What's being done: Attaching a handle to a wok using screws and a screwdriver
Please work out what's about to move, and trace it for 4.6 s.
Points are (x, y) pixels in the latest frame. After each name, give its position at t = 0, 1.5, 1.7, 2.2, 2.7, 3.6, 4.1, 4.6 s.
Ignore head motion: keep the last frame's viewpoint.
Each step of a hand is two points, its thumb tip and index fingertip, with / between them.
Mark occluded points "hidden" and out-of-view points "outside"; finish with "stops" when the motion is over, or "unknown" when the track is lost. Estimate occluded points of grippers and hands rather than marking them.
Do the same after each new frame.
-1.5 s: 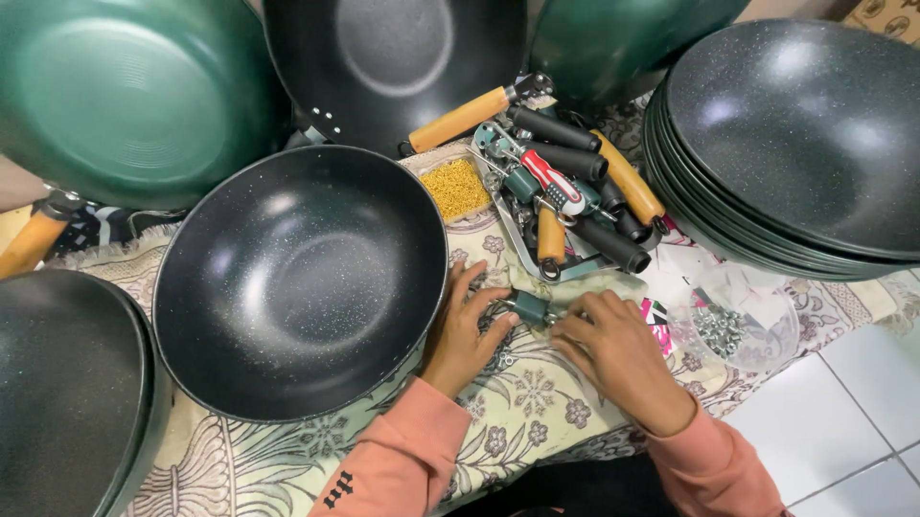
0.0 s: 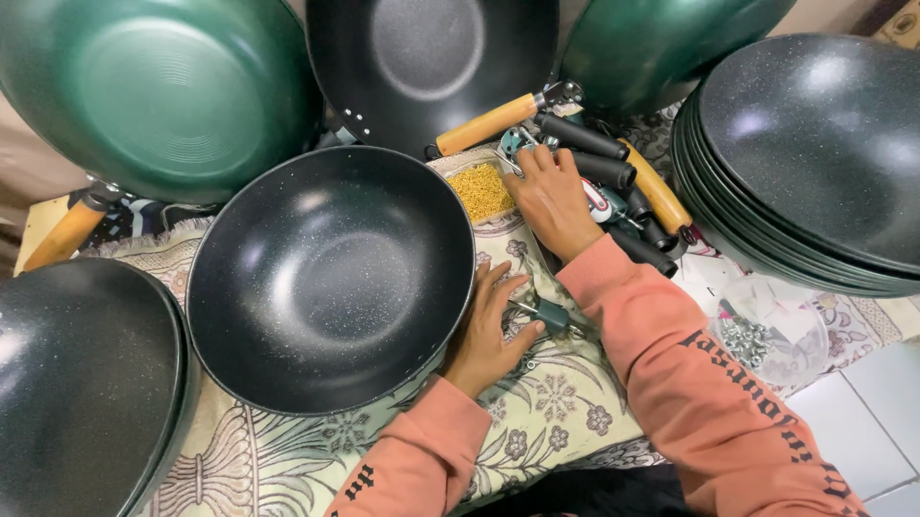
chrome handle bracket: (523, 142) (564, 271) (552, 290) (544, 287) stops
left hand: (543, 326)/(529, 280) (546, 323)/(527, 275) (538, 317)/(529, 294) (512, 305)/(515, 297) (514, 306)/(518, 296) (524, 319)/(520, 289) (516, 301)/(520, 273) (522, 302)/(528, 296)
right hand: (519, 182)/(513, 187) (578, 262)/(579, 233) (563, 275)/(559, 246) (587, 275)/(561, 251) (573, 292)/(555, 264) (582, 276)/(567, 240) (555, 297)/(555, 267) (544, 307)/(548, 267)

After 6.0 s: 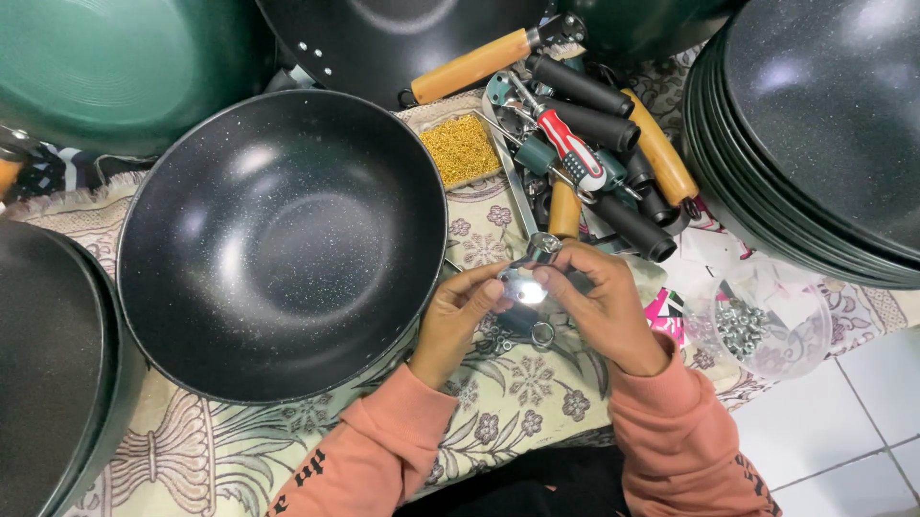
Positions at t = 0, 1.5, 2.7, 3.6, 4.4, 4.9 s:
chrome handle bracket: (529, 273) (502, 261) (488, 271) (479, 256) stops
long eye bolt with dark green collar: (517, 320) (581, 310) (548, 307) (549, 294) (553, 293) (546, 304)
left hand: (502, 282)/(508, 263) (492, 282)/(496, 265) (520, 307)/(504, 292) (501, 292)/(506, 271) (508, 298)/(497, 267) (378, 409)/(331, 375)
right hand: (535, 270)/(546, 285) (569, 325)/(582, 289) (529, 342)/(536, 281) (549, 325)/(545, 291) (575, 323)/(569, 311) (453, 358)/(445, 326)

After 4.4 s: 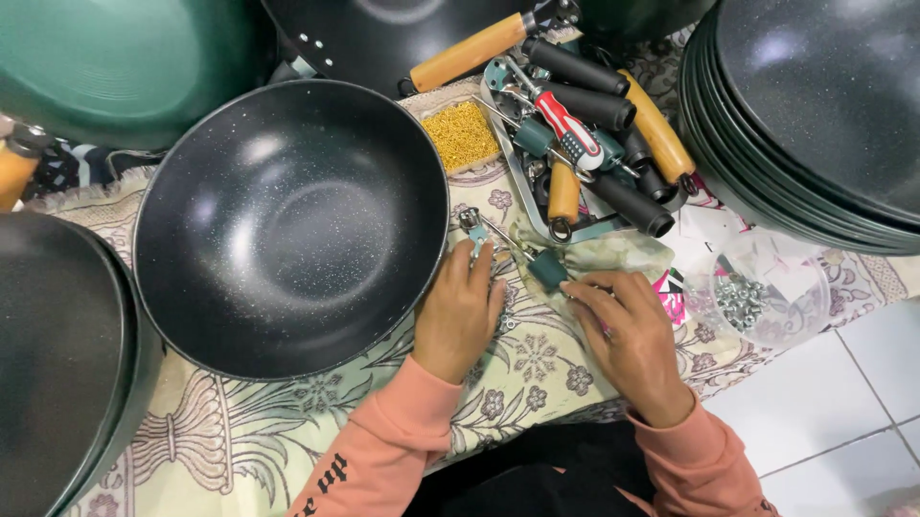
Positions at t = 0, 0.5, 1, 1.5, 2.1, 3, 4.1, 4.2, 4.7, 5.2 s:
green wok with black speckled interior: (290, 230) (290, 230) (297, 236) (304, 299) (394, 254) (324, 324) (308, 291) (304, 293) (309, 290) (312, 290)
chrome handle bracket: (476, 234) (480, 240) (480, 240) (480, 240) (480, 240) (480, 240) (473, 261) (484, 291) (473, 346) (463, 396)
left hand: (504, 278)/(492, 247) (375, 383)/(328, 351) (311, 390)/(273, 368) (248, 406)/(132, 412) (285, 474)/(249, 408) (380, 408)/(375, 366) (360, 384)/(397, 365) (353, 390)/(401, 378) (368, 386)/(391, 363) (373, 397)/(382, 360)
right hand: (571, 300)/(564, 287) (449, 334)/(438, 300) (361, 338)/(371, 343) (422, 382)/(423, 394) (544, 288)/(516, 259) (417, 393)/(388, 343) (482, 273)/(484, 264) (496, 306)/(493, 293) (482, 391)/(469, 392) (482, 434)/(476, 377)

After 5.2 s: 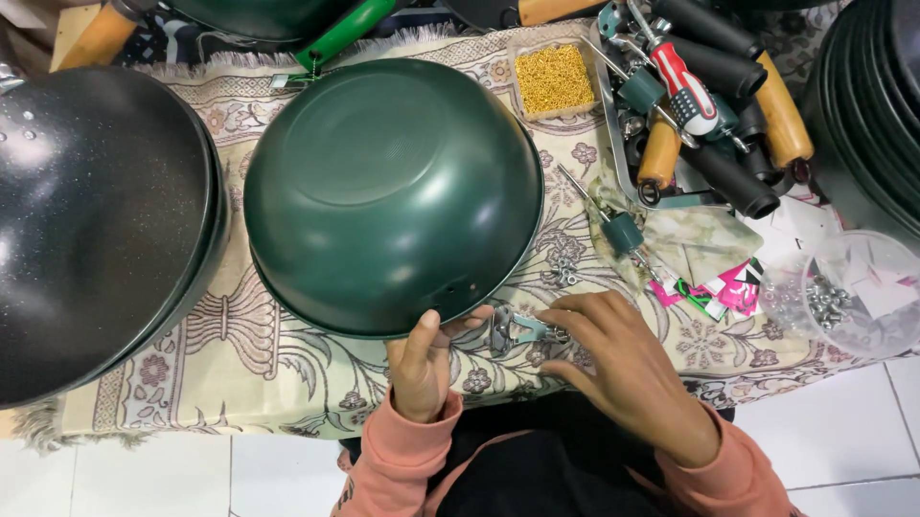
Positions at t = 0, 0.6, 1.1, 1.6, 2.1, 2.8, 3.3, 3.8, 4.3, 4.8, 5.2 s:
chrome handle bracket: (522, 330) (519, 335) (526, 336) (511, 344) (543, 344) (464, 319) (466, 324) (459, 332) (449, 345) stops
left hand: (434, 313)/(444, 282) (432, 315)/(448, 287) (434, 310)/(457, 292) (430, 311)/(448, 281) (430, 313)/(443, 280) (456, 310)/(465, 285) (458, 311)/(463, 294) (451, 315)/(445, 290) (442, 324)/(424, 292) (458, 332)/(422, 280) (451, 322)/(427, 282)
right hand: (536, 368)/(539, 314) (543, 364)/(543, 333) (532, 357)/(518, 322) (538, 387)/(519, 348) (571, 388)/(572, 347) (470, 376)/(476, 337) (479, 371)/(476, 333) (482, 382)/(482, 325) (472, 398)/(465, 313) (474, 393)/(464, 303) (472, 389)/(462, 303)

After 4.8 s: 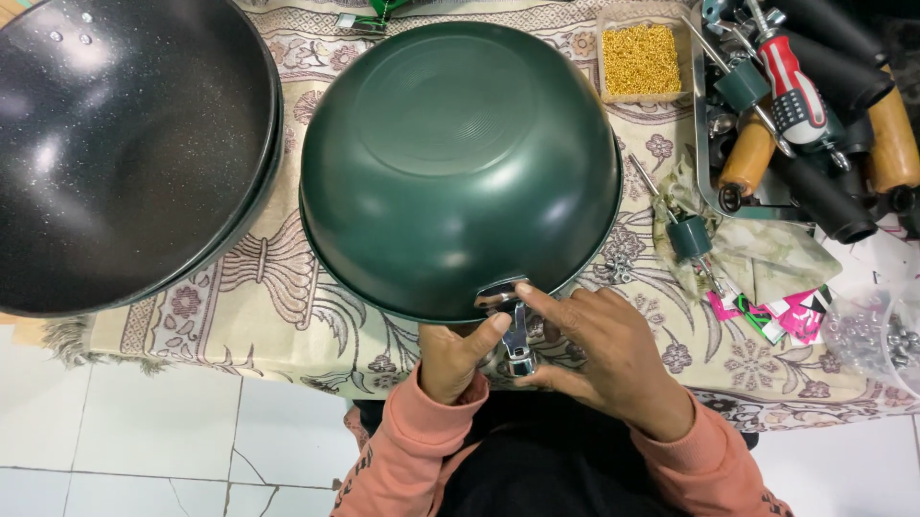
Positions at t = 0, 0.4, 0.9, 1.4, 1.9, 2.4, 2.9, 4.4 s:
chrome handle bracket: (513, 325) (512, 324) (513, 324) (511, 324) (502, 326) (498, 325) (500, 322) (484, 321)
left hand: (508, 313)/(477, 254) (501, 301)/(481, 256) (502, 299)/(481, 257) (506, 298)/(484, 255) (499, 297)/(479, 259) (487, 300)/(467, 265) (491, 294)/(467, 260) (474, 296)/(441, 249)
right hand: (517, 377)/(524, 284) (516, 373)/(522, 283) (519, 375)/(523, 283) (517, 376)/(521, 283) (530, 380)/(541, 278) (635, 267)/(626, 255) (628, 265)/(631, 260) (487, 308)/(484, 274)

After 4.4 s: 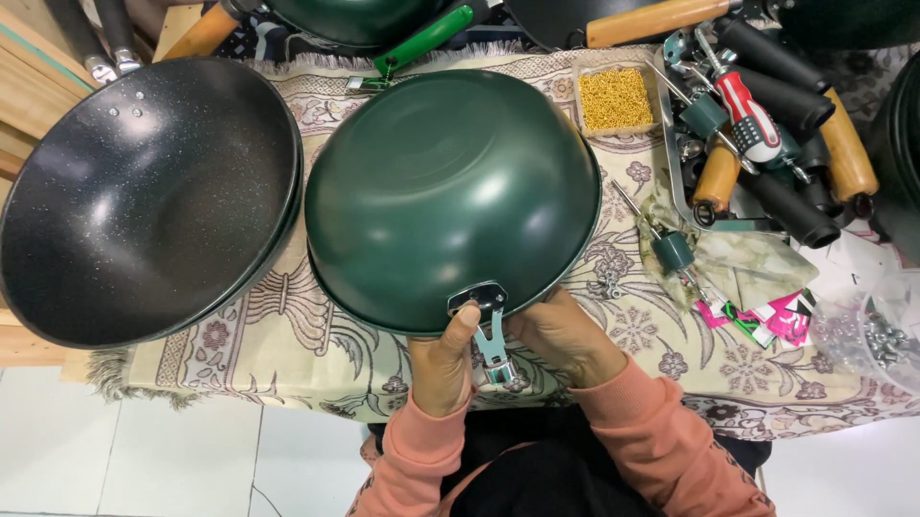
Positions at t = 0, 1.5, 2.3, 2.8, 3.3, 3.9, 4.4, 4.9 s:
chrome handle bracket: (489, 332) (513, 338) (524, 334) (521, 338) stops
small silver nut: hidden hidden (610, 313) (608, 318) (584, 311) (536, 303) stops
left hand: (478, 309)/(446, 268) (504, 315)/(476, 277) (512, 311)/(481, 270) (511, 319)/(486, 283) (511, 317)/(502, 304) (520, 320)/(512, 318) (516, 323)/(510, 323) (513, 314)/(505, 308)
right hand: (492, 322)/(488, 291) (566, 327)/(555, 318) (609, 314)/(611, 307) (607, 320)/(613, 315) (577, 317)/(588, 318) (544, 300)/(543, 311) (540, 301)/(538, 301) (538, 303)/(540, 299)

